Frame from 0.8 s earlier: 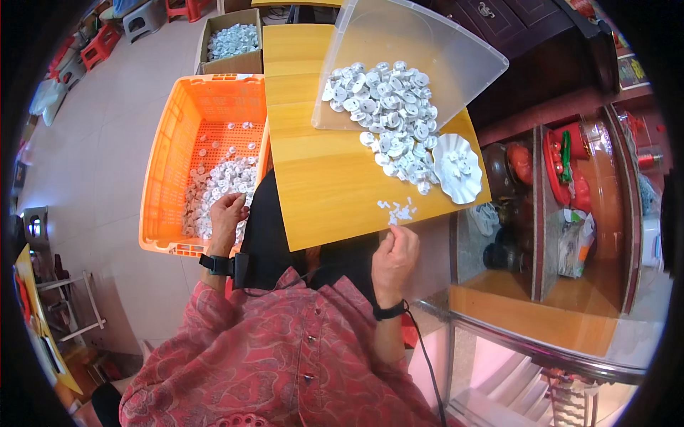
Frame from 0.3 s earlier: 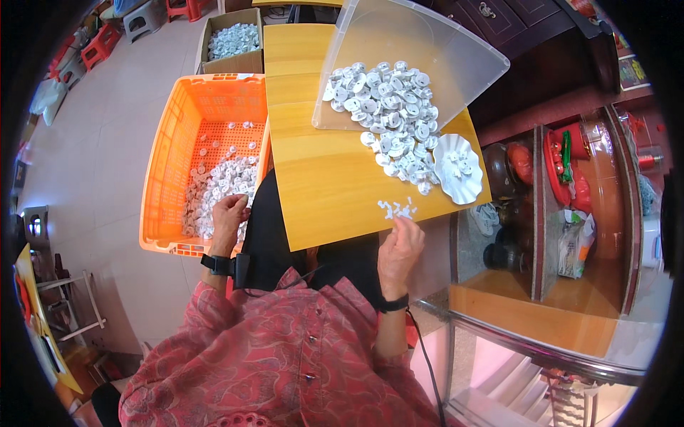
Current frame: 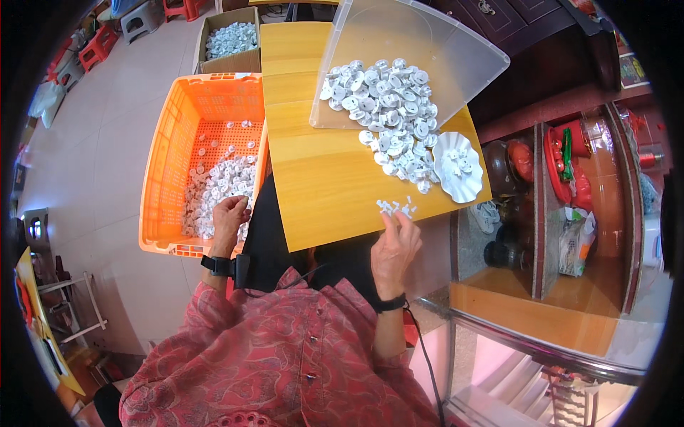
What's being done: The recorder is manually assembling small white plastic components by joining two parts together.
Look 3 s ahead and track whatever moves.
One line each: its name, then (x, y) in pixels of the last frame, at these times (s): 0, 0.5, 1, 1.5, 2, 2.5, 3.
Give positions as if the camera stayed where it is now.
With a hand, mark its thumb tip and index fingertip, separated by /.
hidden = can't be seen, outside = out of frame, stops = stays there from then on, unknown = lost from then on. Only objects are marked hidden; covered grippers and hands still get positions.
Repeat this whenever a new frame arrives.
small white plastic pin: hidden hidden (374, 227) (361, 228) (362, 220) (358, 217) (356, 215)
round white plastic disc: hidden hidden hidden hidden (343, 174) (338, 200) (340, 202)
round white plastic disc: (366, 137) (366, 137) (366, 137) (351, 146) (335, 157) stops
left hand: (246, 197)/(247, 198) (243, 195)/(244, 195) (306, 169)/(304, 160) (372, 154)/(374, 149) (342, 177)/(344, 170) (335, 208)/(338, 196) (338, 214)/(340, 188)
right hand: (389, 230)/(390, 215) (391, 233)/(394, 215) (374, 234)/(377, 230) (364, 232)/(369, 230) (366, 224)/(370, 213) (361, 221)/(363, 213) (361, 217)/(363, 210)

